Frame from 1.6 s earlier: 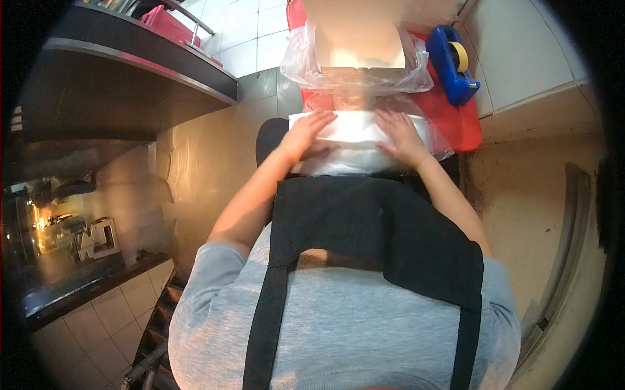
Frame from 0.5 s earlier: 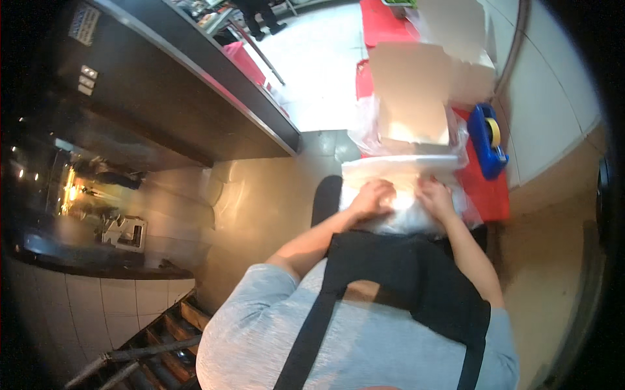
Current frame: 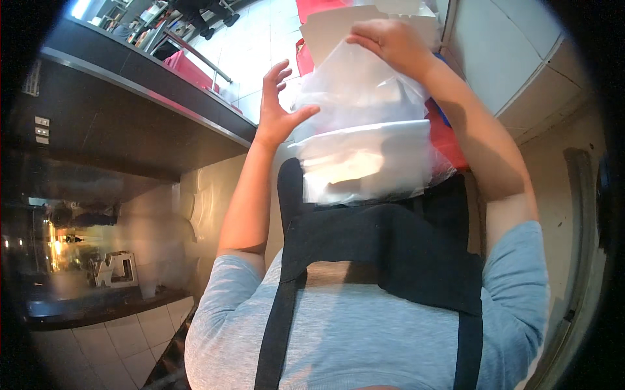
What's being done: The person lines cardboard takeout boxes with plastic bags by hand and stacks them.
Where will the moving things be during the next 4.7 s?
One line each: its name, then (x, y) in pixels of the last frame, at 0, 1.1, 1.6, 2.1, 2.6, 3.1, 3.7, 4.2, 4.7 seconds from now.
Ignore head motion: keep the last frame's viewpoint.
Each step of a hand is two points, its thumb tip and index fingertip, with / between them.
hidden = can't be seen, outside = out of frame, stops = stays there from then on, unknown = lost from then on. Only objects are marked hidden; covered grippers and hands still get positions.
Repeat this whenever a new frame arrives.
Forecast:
clear plastic bag: (359, 86) (354, 79) (361, 84) (345, 96) (353, 81) (349, 74) (359, 76) (358, 75) (363, 105)
left hand: (314, 105)/(280, 65) (295, 76)/(274, 61) (316, 100)/(298, 81) (310, 90)/(308, 74) (311, 105)/(311, 70) (316, 106)/(313, 71) (316, 103)/(313, 68) (313, 104)/(313, 69) (319, 101)/(320, 78)
right hand: (350, 39)/(355, 31) (414, 68)/(406, 49) (403, 63)/(398, 55) (404, 78)/(396, 60) (394, 78)/(391, 55) (383, 74)/(377, 54) (391, 53)/(406, 34) (396, 70)/(397, 64) (403, 114)/(399, 100)

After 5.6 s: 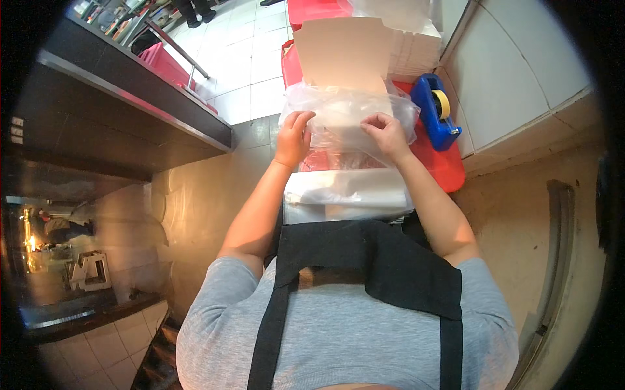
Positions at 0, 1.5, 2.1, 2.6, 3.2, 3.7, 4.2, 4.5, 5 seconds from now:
cardboard takeout box: (345, 76) (345, 76) (345, 76) (342, 73) (341, 77) (338, 81) (306, 87) (352, 136) (418, 54)
clear plastic bag: (344, 119) (347, 99) (346, 100) (344, 93) (341, 95) (339, 103) (314, 107) (356, 150) (401, 82)
left hand: (309, 129)/(312, 115) (302, 113)/(302, 90) (301, 120)/(296, 102) (295, 65)/(274, 48) (271, 24)/(263, 23) (304, 127)/(303, 116) (274, 151)/(276, 130) (310, 181)/(302, 162) (326, 41)/(299, 7)
right hand: (362, 126)/(363, 122) (346, 107)/(342, 101) (347, 118)/(350, 110) (349, 54)/(339, 31) (381, 47)/(364, 36) (411, 5)/outside (325, 216)/(317, 197) (388, 152)/(382, 140) (444, 62)/(447, 53)

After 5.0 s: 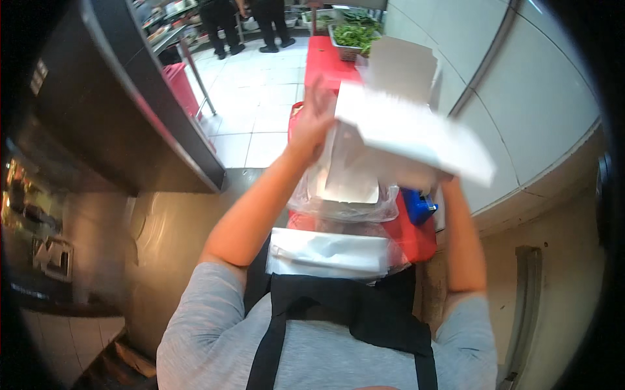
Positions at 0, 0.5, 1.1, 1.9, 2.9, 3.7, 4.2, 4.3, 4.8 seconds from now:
cardboard takeout box: (410, 136) (401, 87) (397, 71) (402, 81) (408, 93) stops
clear plastic bag: (391, 161) (391, 93) (391, 84) (391, 95) (395, 93) stops
left hand: (339, 119)/(323, 81) (274, 226)/(261, 198) (266, 241)/(250, 218) (269, 241)/(252, 219) (270, 241)/(256, 219) unknown
right hand: (431, 145)/(435, 137) (440, 89)/(441, 76) (410, 116)/(410, 114) (391, 127)/(388, 124) (423, 193)/(426, 198) (431, 208)/(427, 205) (426, 208)/(422, 209) (424, 210)/(421, 211) (424, 207)/(427, 210)

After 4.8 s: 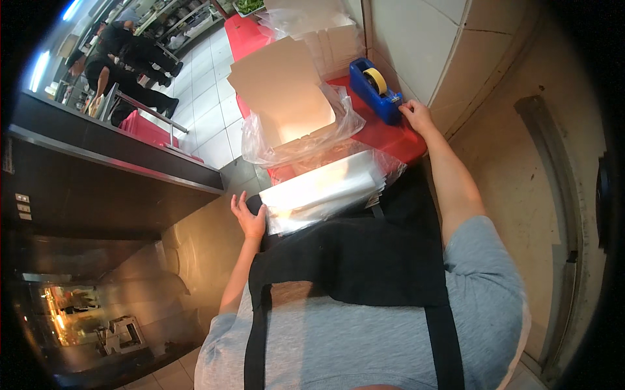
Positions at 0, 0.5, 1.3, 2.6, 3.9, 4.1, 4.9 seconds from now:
small piece of clear tape: (400, 105) (403, 101) (327, 122) (286, 129) (284, 112) (291, 111) (304, 129)
left hand: (261, 206)/(242, 193) (262, 207)/(243, 192) (323, 127)/(318, 118) (281, 137)/(279, 134) (278, 120)/(277, 116) (277, 119)/(282, 111) (291, 138)/(301, 133)
right hand: (399, 106)/(404, 108) (399, 106)/(406, 107) (369, 114)/(331, 125) (295, 126)/(287, 123) (291, 111)/(293, 107) (295, 113)/(298, 112) (304, 125)/(308, 125)

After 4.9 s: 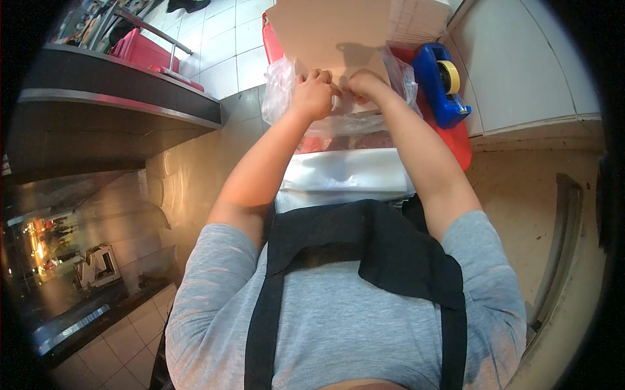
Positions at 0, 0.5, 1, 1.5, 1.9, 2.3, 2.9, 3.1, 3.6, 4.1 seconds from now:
clear plastic bag: hidden hidden hidden hidden (356, 167) (351, 160) (355, 65) (340, 66) (342, 84) (338, 87)
left hand: (324, 99)/(338, 97) (314, 94)/(318, 93) (308, 173)/(309, 149) (288, 138)/(284, 123) (338, 178)/(341, 171) (338, 153)/(335, 150) (278, 69)/(275, 63) (281, 57)/(279, 55) (281, 58)/(280, 59) (281, 100)/(262, 72)
right hand: (343, 87)/(347, 88) (363, 78)/(359, 65) (384, 166)/(378, 149) (399, 135)/(399, 122) (388, 155)/(385, 146) (376, 154)/(379, 145) (392, 8)/outside (367, 67)/(365, 56) (364, 175)/(365, 171) (390, 92)/(397, 93)

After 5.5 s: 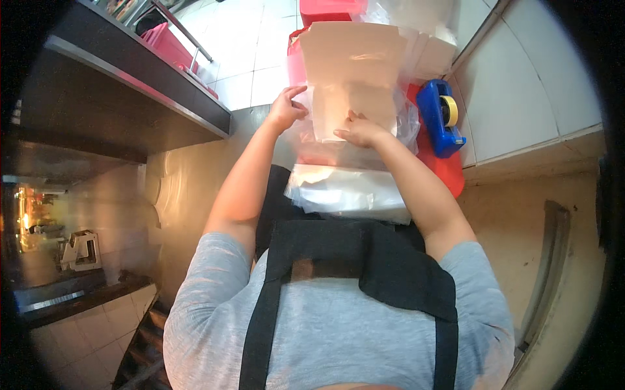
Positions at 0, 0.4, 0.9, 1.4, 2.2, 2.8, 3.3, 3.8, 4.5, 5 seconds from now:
cardboard takeout box: (353, 83) (353, 83) (352, 80) (351, 101) (354, 95) (372, 77) (342, 82) outside outside (409, 11)
clear plastic bag: (352, 107) (352, 96) (351, 100) (349, 113) (352, 111) (367, 106) (343, 105) (435, 2) (406, 5) (401, 24)
left hand: (303, 113)/(305, 90) (301, 68)/(278, 47) (299, 36)/(288, 22) (332, 39)/(331, 26) (324, 17)/outside (307, 125)/(308, 107) (302, 145)/(292, 114) (356, 104)/(326, 40) (283, 182)/(257, 155) (286, 184)/(266, 156)
right hand: (339, 124)/(344, 113) (397, 63)/(409, 59) (368, 44)/(362, 19) (375, 80)/(363, 73) (401, 58)/(395, 54) (460, 12)/outside (365, 141)/(361, 130) (478, 39)/(474, 41) (428, 4)/outside (397, 51)/(390, 44)

